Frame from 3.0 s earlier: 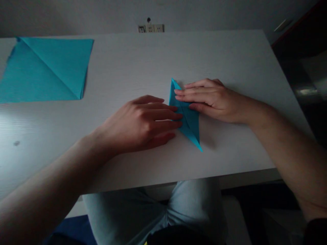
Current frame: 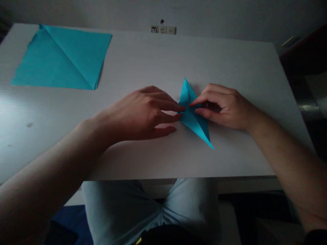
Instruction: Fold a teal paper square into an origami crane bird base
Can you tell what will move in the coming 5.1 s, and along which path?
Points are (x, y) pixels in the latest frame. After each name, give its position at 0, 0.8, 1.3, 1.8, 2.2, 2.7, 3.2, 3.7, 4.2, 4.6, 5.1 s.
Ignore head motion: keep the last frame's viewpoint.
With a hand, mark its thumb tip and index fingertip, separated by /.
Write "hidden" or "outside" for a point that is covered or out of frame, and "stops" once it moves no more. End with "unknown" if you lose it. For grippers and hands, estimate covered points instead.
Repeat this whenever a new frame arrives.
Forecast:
folded teal origami paper: (193, 114) (193, 115) (192, 115) (192, 115) (192, 111) (189, 108) (189, 108) (187, 109) (183, 114) (180, 121) (177, 132)
left hand: (174, 125)/(181, 124) (175, 130)/(187, 130) (182, 136)/(194, 130) (182, 138)/(194, 134) (191, 143)/(196, 143) (199, 148)/(194, 144) (195, 152)/(188, 146) (199, 147)/(195, 124) (166, 137)/(177, 128) (176, 149)/(189, 133) (187, 171)/(186, 135)
right hand: (195, 113)/(187, 111) (195, 111)/(184, 102) (195, 114)/(182, 94) (196, 113)/(182, 94) (194, 113)/(182, 97) (192, 112)/(181, 93) (189, 113)/(180, 94) (189, 115)/(178, 101) (193, 105)/(178, 103) (196, 126)/(183, 120) (195, 132)/(183, 130)

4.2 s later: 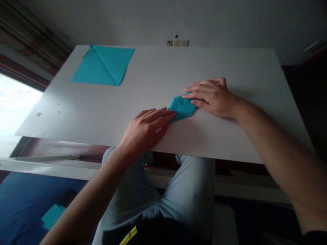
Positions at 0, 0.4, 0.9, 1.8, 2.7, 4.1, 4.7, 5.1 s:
folded teal origami paper: (182, 108) (178, 112) (175, 120) (170, 120) (169, 120) (175, 126) (177, 127) (178, 127)
left hand: (166, 124)/(176, 117) (173, 134)/(184, 121) (181, 152)/(182, 123) (194, 161)/(194, 123) (188, 157)/(188, 127) (177, 159)/(184, 146) (183, 160)/(183, 132) (183, 159)/(185, 134)
right hand: (191, 101)/(179, 99) (191, 117)/(182, 112) (190, 121)/(180, 119) (188, 121)/(178, 118) (193, 133)/(176, 116) (187, 121)/(175, 119) (185, 115)/(173, 113) (186, 115)/(175, 112)

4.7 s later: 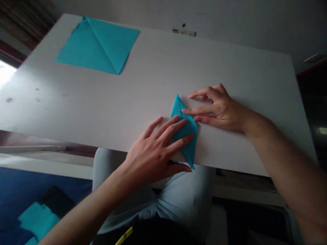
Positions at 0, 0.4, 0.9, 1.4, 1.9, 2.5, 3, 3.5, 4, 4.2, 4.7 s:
left hand: (188, 167)/(190, 136) (189, 166)/(192, 138) (190, 167)/(193, 138) (191, 170)/(192, 139) (194, 173)/(193, 138) (196, 171)/(192, 137) (192, 170)/(190, 136) (193, 173)/(192, 137) (196, 173)/(194, 137) (196, 172)/(194, 137) (189, 141)/(191, 129)
right hand: (195, 118)/(181, 114) (195, 117)/(182, 113) (191, 110)/(179, 106) (184, 105)/(174, 95) (184, 111)/(175, 102) (184, 121)/(174, 82) (187, 127)/(175, 89) (176, 99)/(174, 81) (174, 97)/(172, 74) (174, 91)/(172, 73) (200, 132)/(186, 121)

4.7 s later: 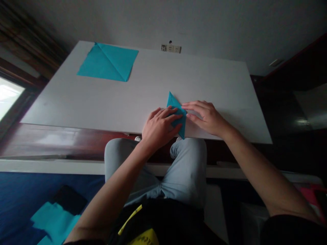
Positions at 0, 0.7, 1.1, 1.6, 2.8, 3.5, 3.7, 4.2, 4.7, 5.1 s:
folded teal origami paper: (177, 114) (177, 107) (177, 108) (178, 109) (174, 99) (183, 67) (182, 68) (180, 70) (178, 68) (178, 71)
left hand: (180, 124)/(181, 117) (181, 123)/(177, 99) (183, 130)/(173, 92) (183, 130)/(173, 88) (169, 100)/(163, 98) (179, 68)/(172, 65) (179, 61)/(172, 62) (182, 64)/(177, 66) (182, 53)/(169, 72) (186, 68)/(175, 78)
right hand: (186, 116)/(176, 110) (182, 116)/(176, 104) (180, 120)/(177, 104) (180, 122)/(178, 102) (177, 102)/(182, 98) (185, 65)/(190, 63) (187, 65)/(190, 63) (181, 65)/(182, 68) (180, 64)/(186, 72) (181, 62)/(188, 78)

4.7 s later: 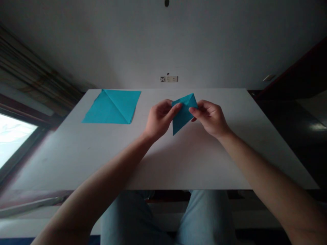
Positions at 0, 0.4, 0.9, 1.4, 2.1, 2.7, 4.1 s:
folded teal origami paper: (183, 112) (184, 113) (198, 102) (190, 105) (178, 102) (179, 109) (189, 102)
left hand: (188, 103)/(174, 115) (193, 113)/(180, 118) (190, 115)/(180, 118) (176, 111)/(172, 112) (170, 90)/(169, 97) (183, 109)/(173, 107) (196, 117)/(182, 116)
right hand: (186, 110)/(191, 112) (187, 109)/(195, 117) (207, 96)/(213, 106) (202, 99)/(205, 110) (185, 116)/(190, 124) (185, 115)/(191, 113) (179, 127)/(185, 115)

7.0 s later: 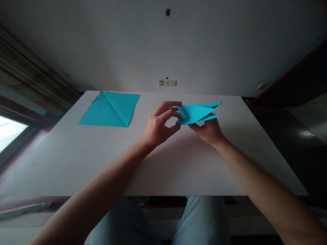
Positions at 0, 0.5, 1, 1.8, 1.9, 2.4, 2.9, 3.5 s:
folded teal origami paper: (196, 114) (197, 117) (197, 117) (197, 118) (197, 119) (185, 114) (177, 132) (174, 136)
left hand: (179, 124)/(182, 121) (179, 126)/(183, 117) (179, 127)/(186, 109) (186, 133)/(185, 121) (190, 139)/(185, 119) (181, 120)/(176, 112) (171, 142)/(174, 130) (170, 142)/(170, 142)
right hand: (183, 124)/(186, 120) (182, 129)/(181, 120) (183, 128)/(182, 120) (183, 128)/(181, 122) (183, 130)/(181, 120) (187, 124)/(203, 90) (178, 142)/(177, 137) (173, 151)/(176, 143)

